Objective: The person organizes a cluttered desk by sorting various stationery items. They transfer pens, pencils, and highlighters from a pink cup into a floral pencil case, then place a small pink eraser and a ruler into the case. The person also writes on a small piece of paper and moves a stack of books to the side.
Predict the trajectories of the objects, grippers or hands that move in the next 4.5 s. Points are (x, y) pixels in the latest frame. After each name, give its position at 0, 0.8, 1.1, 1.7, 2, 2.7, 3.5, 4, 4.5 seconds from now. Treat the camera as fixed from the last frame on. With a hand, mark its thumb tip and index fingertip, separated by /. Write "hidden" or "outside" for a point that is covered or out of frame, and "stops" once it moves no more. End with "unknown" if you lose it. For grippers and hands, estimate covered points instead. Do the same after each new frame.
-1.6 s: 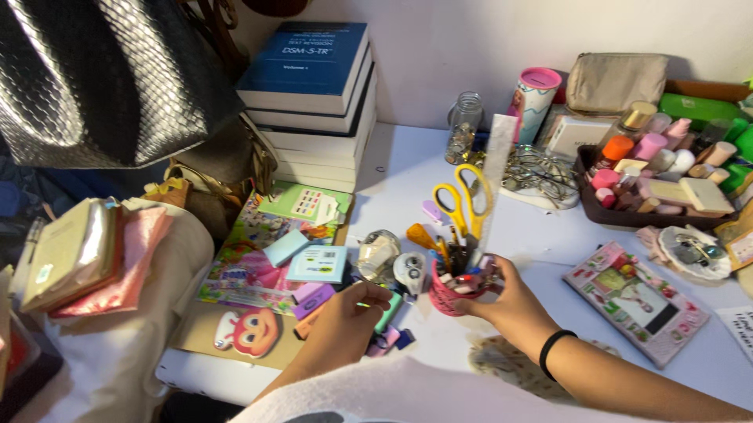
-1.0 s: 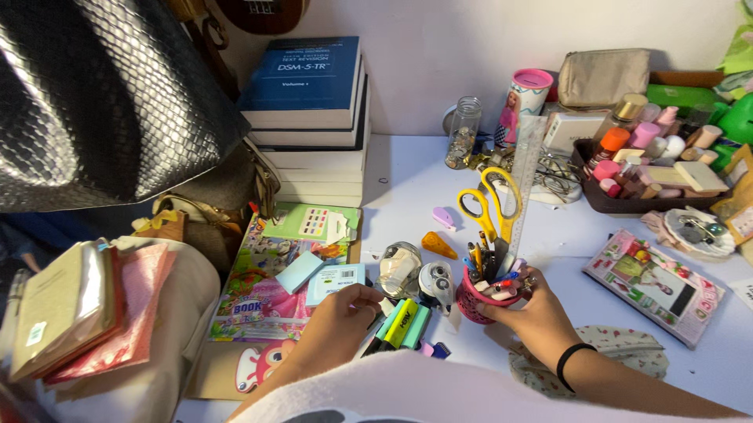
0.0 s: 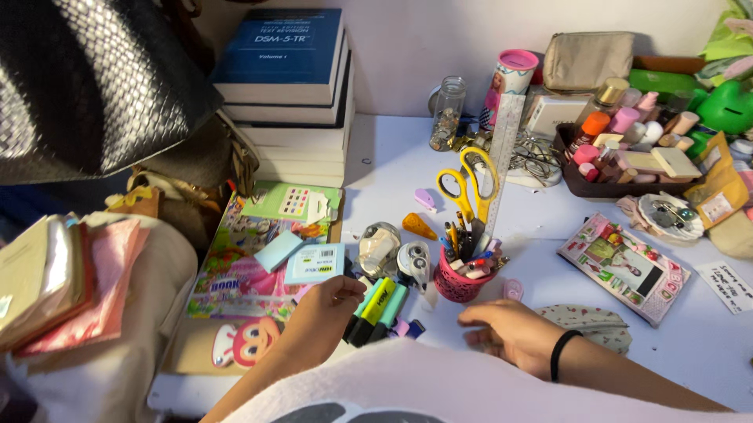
stack of textbooks: (288, 101) (288, 101) (288, 101) (288, 101) (288, 101) (288, 101) (307, 114) (333, 120) (346, 118)
left hand: (354, 298)/(361, 293) (366, 345)/(369, 331) (329, 267)/(332, 261) (256, 157)/(239, 148) (256, 161)/(242, 161) (244, 173)/(239, 179) (251, 171)/(249, 185) (299, 182)/(305, 201) (350, 186)/(350, 196)
right hand: (465, 316)/(463, 321) (461, 317)/(447, 322) (411, 275)/(406, 284) (344, 199)/(344, 205) (340, 185)/(341, 192) (335, 173)/(337, 177) (349, 160)/(359, 150) (380, 142)/(394, 153) (399, 132)/(394, 132)

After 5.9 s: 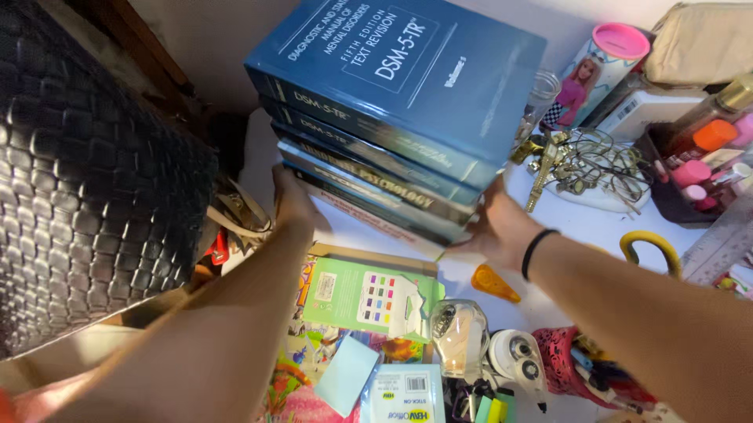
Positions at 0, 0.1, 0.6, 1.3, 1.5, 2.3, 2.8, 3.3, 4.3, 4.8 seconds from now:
stack of textbooks: (394, 129) (390, 131) (413, 126) (408, 124) (411, 124) (376, 115) (349, 106) (357, 100) (353, 128) (353, 128)
left hand: (285, 170)/(302, 164) (301, 190)/(296, 175) (329, 199)/(305, 170) (326, 192)/(300, 162) (327, 199)/(296, 161) (343, 177)/(281, 183) (346, 161)/(282, 165) (311, 130)/(247, 113) (334, 350)/(293, 302) outside/(241, 372)
right hand: (485, 163)/(450, 177) (446, 212)/(428, 184) (502, 190)/(477, 188) (449, 210)/(465, 191) (450, 204)/(455, 190) (427, 178)/(437, 160) (401, 161)/(420, 143) (420, 123)/(450, 103) (475, 398)/(478, 335) outside

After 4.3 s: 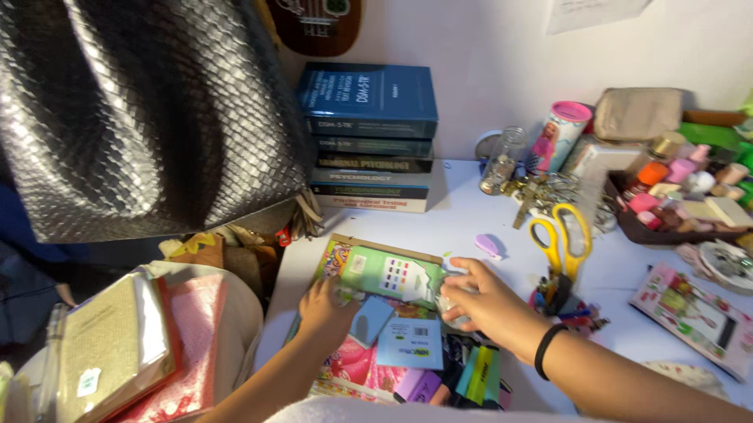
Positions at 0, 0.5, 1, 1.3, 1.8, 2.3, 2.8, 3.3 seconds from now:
pink pen cup with stationery: (559, 313) (559, 313) (559, 313) (559, 313) (559, 313) (559, 313) (555, 325) (553, 326)
colorful coloring book: (353, 335) (353, 335) (353, 335) (353, 335) (355, 322) (345, 323) (334, 327) (320, 325)
left hand: (358, 304)/(331, 272) (328, 349)/(294, 309) (327, 376)/(294, 343) (324, 377)/(290, 347) (324, 355)/(290, 335) (309, 343)/(291, 347) (301, 351)/(269, 347) (373, 366)/(357, 331)
right hand: (444, 285)/(452, 266) (479, 369)/(472, 358) (459, 389)/(450, 365) (460, 396)/(454, 368) (470, 395)/(462, 371) (487, 384)/(480, 369) (551, 337)/(607, 333) (546, 333)/(574, 303)

